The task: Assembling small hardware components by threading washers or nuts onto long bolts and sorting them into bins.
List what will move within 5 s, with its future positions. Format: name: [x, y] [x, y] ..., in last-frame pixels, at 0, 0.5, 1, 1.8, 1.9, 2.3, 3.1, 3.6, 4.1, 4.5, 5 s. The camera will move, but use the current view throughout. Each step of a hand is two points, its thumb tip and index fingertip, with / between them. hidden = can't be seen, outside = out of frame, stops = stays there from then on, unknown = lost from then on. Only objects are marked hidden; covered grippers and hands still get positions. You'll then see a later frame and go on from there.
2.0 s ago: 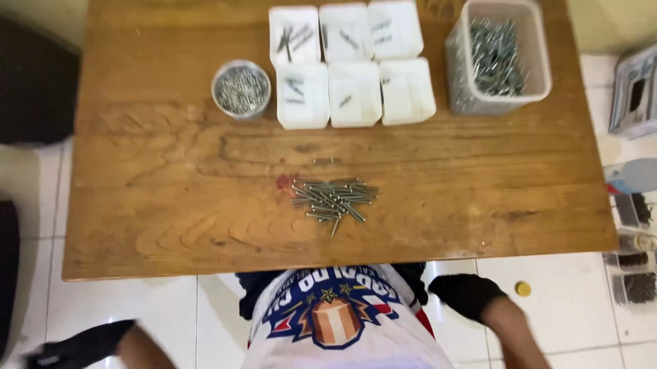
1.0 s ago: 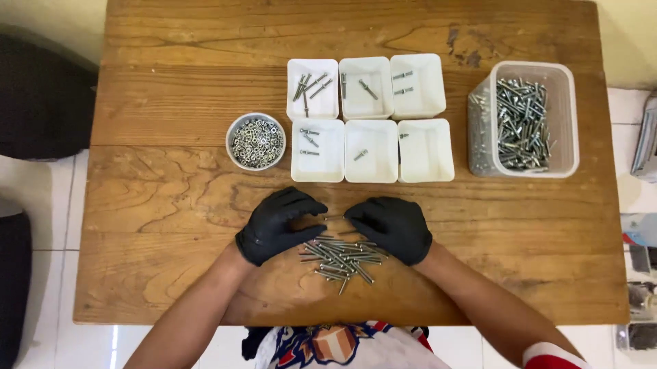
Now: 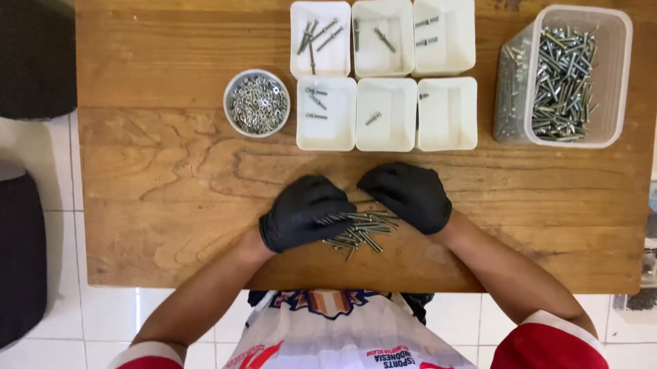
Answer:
long bolt with nut: [351, 190] [356, 191] [355, 191] [358, 199] [357, 199] [359, 198] stops
left hand: [351, 226]/[353, 212] [351, 303]/[366, 282] [334, 365]/[357, 315] [354, 357]/[359, 308] [350, 359]/[359, 309] outside/[361, 321] outside/[370, 351] outside/[363, 344] outside/[364, 342] outside/[366, 347] [342, 368]/[352, 344]
right hand: [369, 187]/[367, 174] [371, 188]/[362, 185] [372, 192]/[354, 186] [373, 197]/[359, 193] [373, 196]/[358, 193] [372, 195]/[357, 192] [374, 203]/[359, 194] [363, 312]/[379, 309] [370, 304]/[378, 299] [377, 305]/[377, 297] [377, 326]/[367, 319]

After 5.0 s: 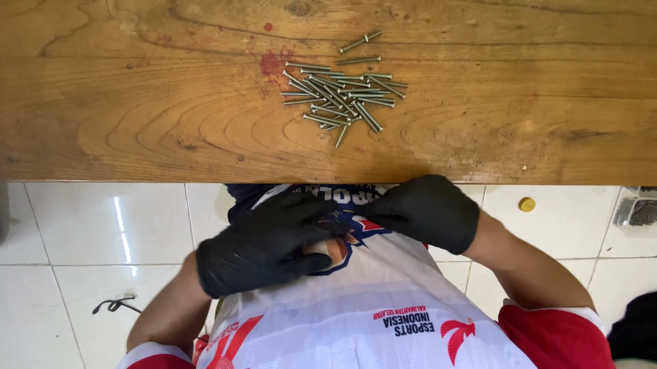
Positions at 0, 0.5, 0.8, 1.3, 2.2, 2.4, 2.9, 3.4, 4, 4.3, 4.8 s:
long bolt with nut: [360, 42] [360, 42] [360, 42] [360, 42] [360, 35] [362, 33] [364, 20] [362, 17] [359, 11] [368, 17] [366, 17]
left hand: [331, 257]/[343, 228] [322, 248]/[331, 206] [313, 184]/[344, 153] [334, 15]/outside [346, 35]/[343, 4] [351, 48]/[342, 21] [350, 16]/[334, 21] [350, 9]/[332, 19] [344, 10]/[330, 13] [360, 189]/[364, 145] [348, 263]/[367, 247]
right hand: [373, 219]/[362, 213] [373, 187]/[364, 167] [371, 189]/[364, 159] [373, 181]/[365, 155] [381, 24]/[374, 0] [381, 25]/[379, 15] [370, 13]/[369, 4] [384, 12]/outside [383, 3]/outside outside [391, 1]/[385, 6]

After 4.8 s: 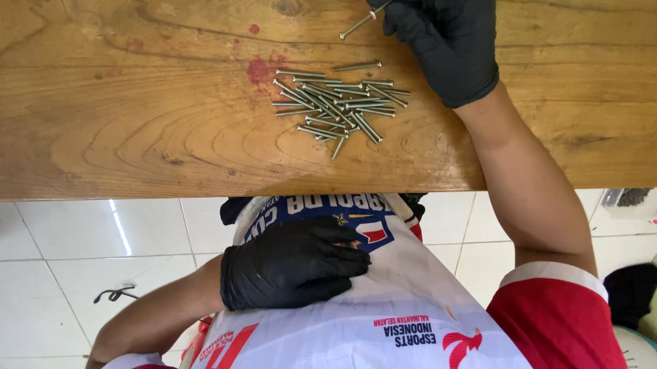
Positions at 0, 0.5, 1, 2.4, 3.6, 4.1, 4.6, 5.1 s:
long bolt with nut: [365, 18] [365, 22] [371, 19] outside outside outside outside outside
left hand: [347, 288]/[367, 270] [348, 254]/[372, 217] [274, 243]/[283, 195] [369, 6]/outside outside [353, 4]/outside [347, 4]/outside [343, 7]/outside
right hand: [395, 6]/[387, 10] [392, 8]/[381, 7] [392, 3]/[389, 11] outside [382, 16]/outside outside outside [384, 2]/outside

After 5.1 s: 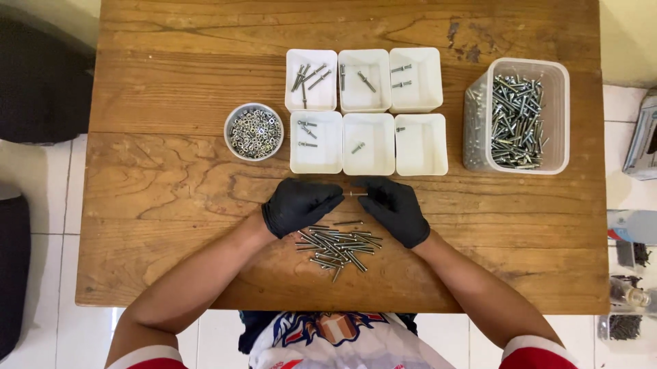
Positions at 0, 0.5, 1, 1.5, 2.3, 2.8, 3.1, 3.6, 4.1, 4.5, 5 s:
left hand: [337, 197]/[341, 190] [340, 199]/[345, 189] [338, 202]/[344, 192] [337, 204]/[343, 195] [339, 192]/[341, 185] [342, 197]/[343, 191] [342, 199]/[345, 192] [319, 338]/[327, 316] [283, 352]/[304, 310] [271, 321]/[291, 288] [251, 315]/[268, 290]
right hand: [359, 196]/[356, 184] [360, 197]/[360, 198] [362, 200]/[357, 186] [361, 203]/[356, 191] [365, 198]/[362, 191] [361, 195]/[355, 192] [361, 194]/[355, 193] [360, 198]/[353, 197] [360, 193]/[354, 193] stops

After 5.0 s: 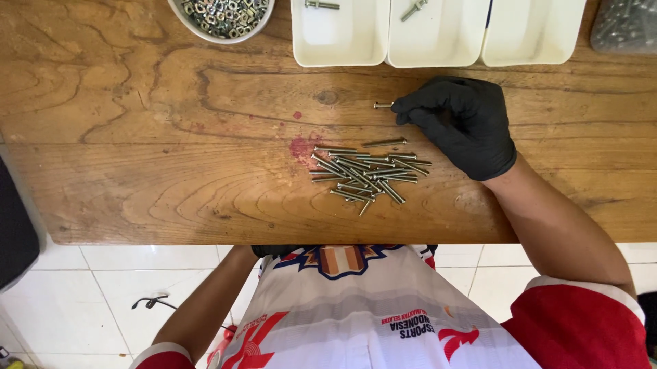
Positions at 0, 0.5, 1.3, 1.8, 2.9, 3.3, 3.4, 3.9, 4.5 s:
long bolt with nut: [388, 105] [388, 103] [383, 101] [379, 105] [393, 102] [375, 110] [374, 114] [377, 111] [376, 103]
left hand: [261, 239]/[276, 211] [251, 249]/[265, 220] [264, 296]/[281, 257] [266, 324]/[283, 280] [384, 110]/[393, 98] [381, 115]/[384, 96] [379, 121]/[379, 99] [372, 112]/[383, 105] [373, 109]/[378, 97]
right hand: [408, 102]/[402, 103] [408, 105]/[399, 104] [405, 103]/[394, 101] [402, 109]/[391, 107] [411, 99]/[402, 88] [409, 112]/[408, 95] [420, 123]/[417, 99] outside outside

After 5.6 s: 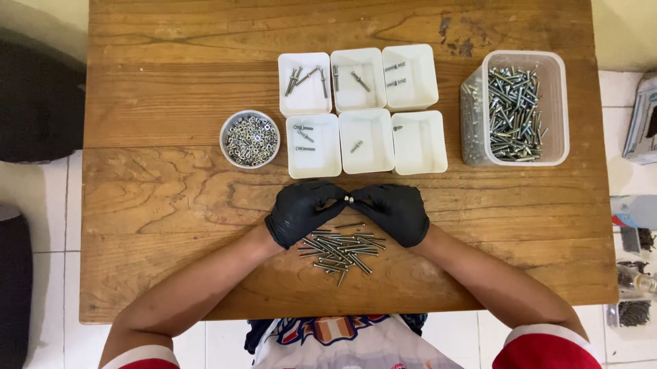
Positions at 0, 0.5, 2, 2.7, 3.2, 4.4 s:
long bolt with nut: [352, 200] [352, 199] [310, 94] stops
long bolt with nut: [295, 80] [295, 80] [295, 80] [295, 80] [295, 80] [364, 212]
left hand: [344, 200]/[344, 194] [345, 203]/[340, 198] [345, 206]/[345, 202] [349, 213]/[346, 210] [342, 204]/[338, 197] [344, 205]/[342, 196]
right hand: [356, 200]/[355, 194] [352, 206]/[349, 192] [368, 234]/[363, 218] [354, 211]/[351, 206] [313, 106]/[316, 103] [362, 207]/[354, 200]

